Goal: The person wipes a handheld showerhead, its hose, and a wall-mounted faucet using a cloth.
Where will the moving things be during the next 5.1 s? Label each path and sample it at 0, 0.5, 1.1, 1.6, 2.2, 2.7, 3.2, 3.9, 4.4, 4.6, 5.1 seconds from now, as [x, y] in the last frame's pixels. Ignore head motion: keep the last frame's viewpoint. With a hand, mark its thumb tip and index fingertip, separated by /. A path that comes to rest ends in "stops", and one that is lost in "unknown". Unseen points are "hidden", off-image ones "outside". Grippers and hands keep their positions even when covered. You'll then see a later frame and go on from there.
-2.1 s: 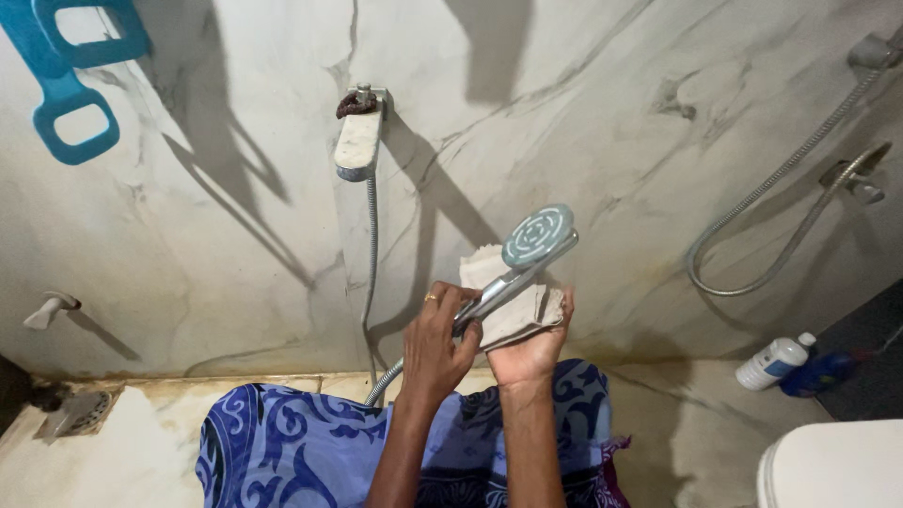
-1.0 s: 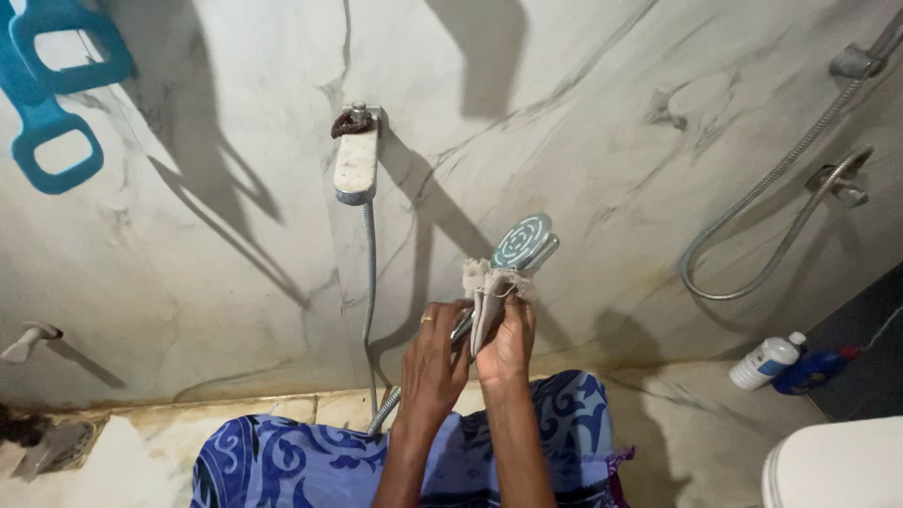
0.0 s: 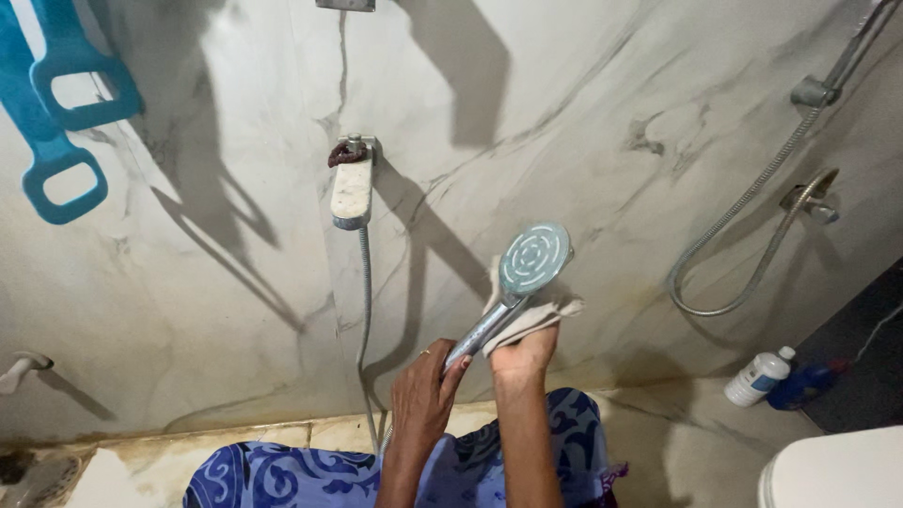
chrome handheld showerhead: [511, 299] [518, 315] [506, 302] [499, 276] [499, 275] [499, 277] [495, 290] [486, 301] [488, 309] [484, 310] [497, 317]
off-white cloth: [528, 315] [568, 298] [520, 308] [483, 305] [478, 308] [475, 309] [476, 320] [476, 336] [480, 338] [485, 352] [497, 350]
left hand: [467, 356]/[456, 351] [476, 367]/[462, 361] [470, 361]/[453, 361] [458, 352]/[445, 345] [445, 354]/[439, 351] [446, 360]/[439, 356] [448, 363]/[440, 363] [445, 361]/[436, 365] [454, 368]/[437, 361] [450, 366]/[435, 360] [463, 371]/[444, 359]
right hand: [563, 289]/[533, 269] [594, 266]/[567, 250] [539, 281]/[535, 268] [517, 292]/[500, 280] [505, 294]/[493, 282] [498, 295]/[488, 282] [499, 305]/[490, 292] [501, 324]/[485, 310] [509, 327]/[491, 314] [512, 339]/[491, 325] [513, 337]/[490, 320]

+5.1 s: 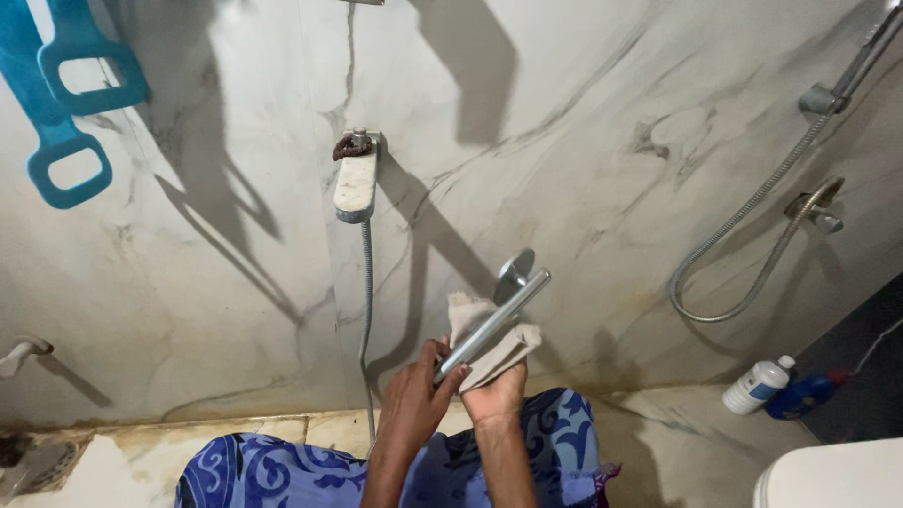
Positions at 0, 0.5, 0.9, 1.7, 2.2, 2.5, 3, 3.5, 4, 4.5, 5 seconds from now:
chrome handheld showerhead: [499, 313] [512, 310] [503, 300] [502, 298] [506, 301] [505, 301] [502, 311] [511, 327] [523, 349] [527, 361] [532, 369]
off-white cloth: [498, 346] [491, 337] [476, 328] [473, 331] [485, 333] [488, 331] [500, 335] [523, 342] [535, 356] [544, 366] [552, 374]
left hand: [465, 366]/[446, 353] [469, 367]/[452, 359] [457, 364]/[443, 351] [448, 356]/[442, 363] [451, 356]/[448, 370] [455, 359]/[443, 353] [456, 361]/[436, 350] [462, 370]/[449, 356] [474, 389]/[460, 369] [478, 396]/[465, 375] [484, 404]/[470, 380]
right hand: [515, 333]/[493, 316] [518, 332]/[499, 323] [476, 330]/[482, 312] [489, 326]/[479, 318] [514, 327]/[496, 315] [515, 327]/[498, 314] [529, 329]/[506, 311] [557, 332]/[532, 312] [564, 333]/[538, 320] [581, 335]/[551, 324] [608, 353]/[569, 332]

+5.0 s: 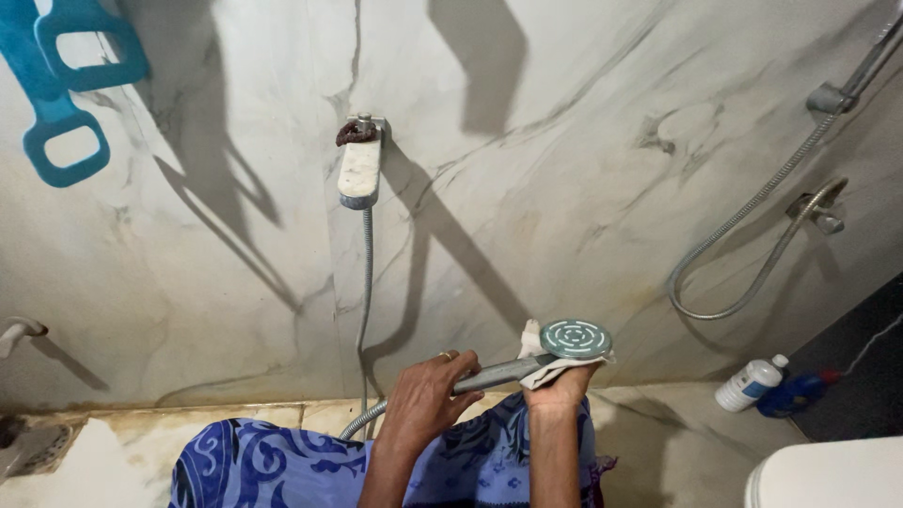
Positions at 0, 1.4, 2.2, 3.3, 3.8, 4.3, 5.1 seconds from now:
chrome handheld showerhead: [532, 363] [514, 346] [529, 347] [531, 276] [370, 285] [337, 283] [262, 309]
off-white cloth: [550, 367] [510, 350] [544, 348] [466, 325] [409, 330] [390, 346] [380, 365]
left hand: [484, 396]/[470, 373] [469, 390]/[459, 360] [467, 380]/[456, 368] [426, 354]/[425, 334] [398, 324]/[378, 315] [369, 321]/[360, 317] [295, 317]/[300, 312]
right hand: [607, 348]/[568, 326] [541, 324]/[518, 323] [579, 332]/[557, 323] [474, 325]/[482, 304] [395, 357]/[403, 322] [389, 350]/[378, 325] [382, 361]/[372, 352]

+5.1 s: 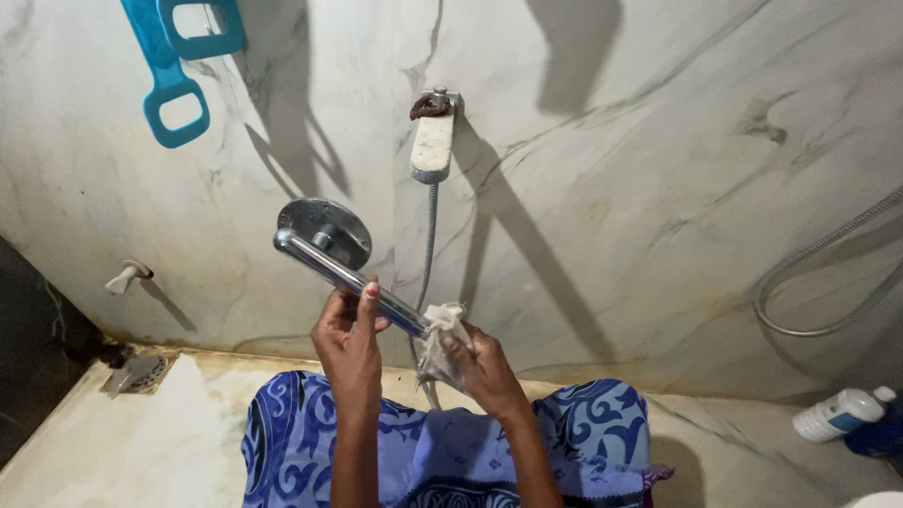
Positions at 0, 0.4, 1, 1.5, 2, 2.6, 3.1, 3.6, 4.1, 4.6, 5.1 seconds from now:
chrome handheld showerhead: [343, 275] [347, 276] [311, 289] [336, 282] [345, 276] [350, 271] [288, 293] [250, 306] [280, 301] [412, 274] [410, 266]
off-white cloth: [443, 343] [448, 346] [454, 346] [462, 370] [426, 322] [421, 320] [465, 338] [480, 347] [479, 332] [467, 306] [456, 305]
left hand: [371, 285]/[376, 282] [374, 286]/[378, 279] [320, 290]/[331, 277] [348, 290]/[355, 274] [371, 289]/[377, 272] [378, 289]/[378, 278] [295, 293]/[302, 282] [251, 305]/[265, 296] [294, 298]/[300, 293] [441, 301]/[435, 292] [443, 296]/[438, 293]
right hand: [445, 339]/[437, 330] [451, 342]/[443, 341] [458, 343]/[450, 332] [471, 330]/[451, 342] [437, 320]/[444, 313] [418, 326]/[436, 304] [475, 318]/[465, 326] [494, 322]/[480, 333] [500, 318]/[480, 330] [480, 304]/[462, 298] [441, 324]/[457, 294]

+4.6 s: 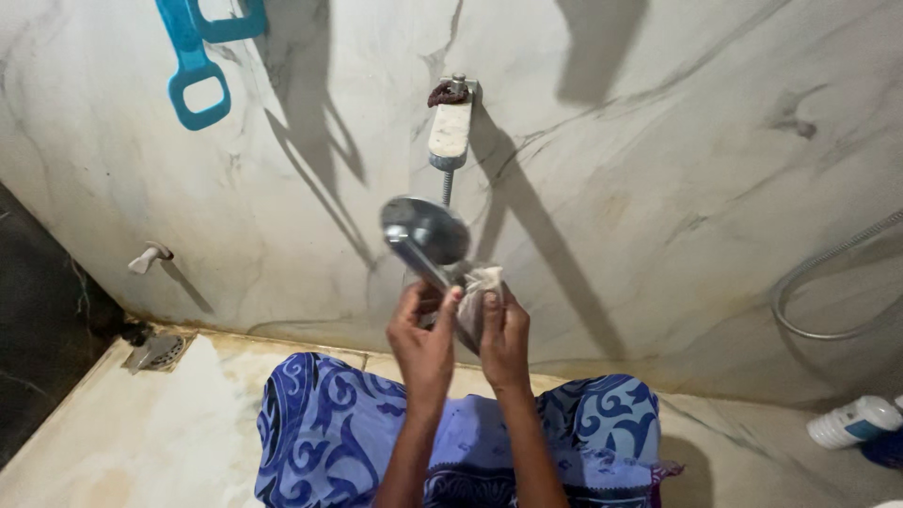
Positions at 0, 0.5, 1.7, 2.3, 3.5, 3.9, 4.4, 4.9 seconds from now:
chrome handheld showerhead: [423, 262] [422, 254] [340, 268] [389, 258] [412, 258] [399, 255] [381, 248] [391, 241]
off-white cloth: [477, 296] [466, 295] [460, 342] [456, 309] [458, 303] [447, 305] [436, 326] [450, 317]
left hand: [451, 290]/[446, 281] [453, 285]/[448, 282] [357, 274]/[363, 263] [417, 283]/[417, 280] [442, 292]/[435, 290] [429, 287]/[422, 289] [415, 279]/[413, 276] [431, 295]/[436, 286]
right hand: [490, 294]/[473, 289] [450, 314]/[468, 284] [463, 328]/[454, 321] [468, 309]/[460, 303] [457, 308]/[463, 291] [437, 317]/[455, 295] [431, 329]/[450, 309] [437, 325]/[457, 304]

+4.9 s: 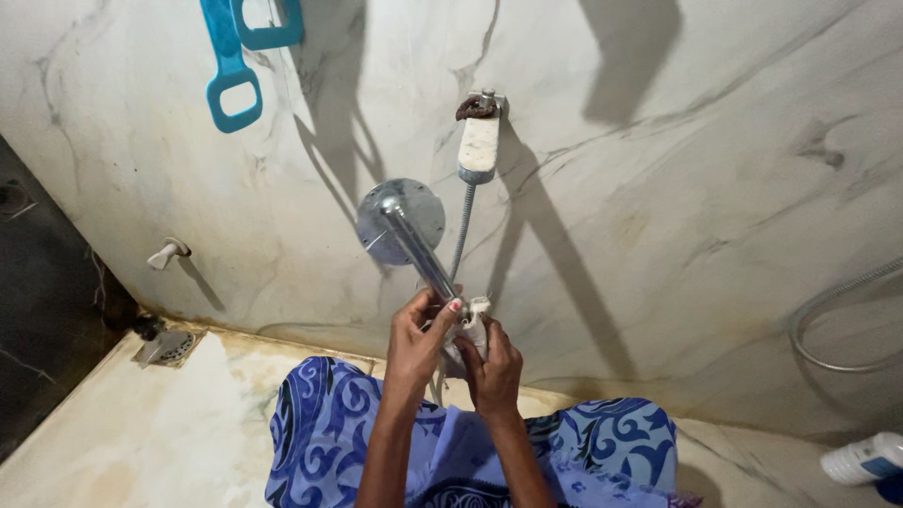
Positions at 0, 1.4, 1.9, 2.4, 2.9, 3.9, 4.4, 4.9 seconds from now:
chrome handheld showerhead: [416, 250] [290, 262] [464, 251] [571, 263] [571, 245] [549, 192] [552, 180] [573, 191]
off-white cloth: [471, 327] [552, 329] [538, 293] [554, 291] [556, 279] [512, 252] [523, 231] [666, 90]
left hand: [455, 305]/[459, 296] [350, 283]/[352, 271] [475, 308]/[466, 295] [525, 320]/[523, 312] [527, 331]/[518, 311] [500, 301]/[510, 288] [506, 298]/[510, 317] [519, 285]/[509, 316]
right hand: [457, 335]/[478, 315] [591, 334]/[561, 308] [577, 294]/[547, 266] [562, 281]/[568, 267] [565, 266]/[579, 251] [527, 239]/[529, 224] [566, 214]/[534, 239] [633, 151]/[665, 117]

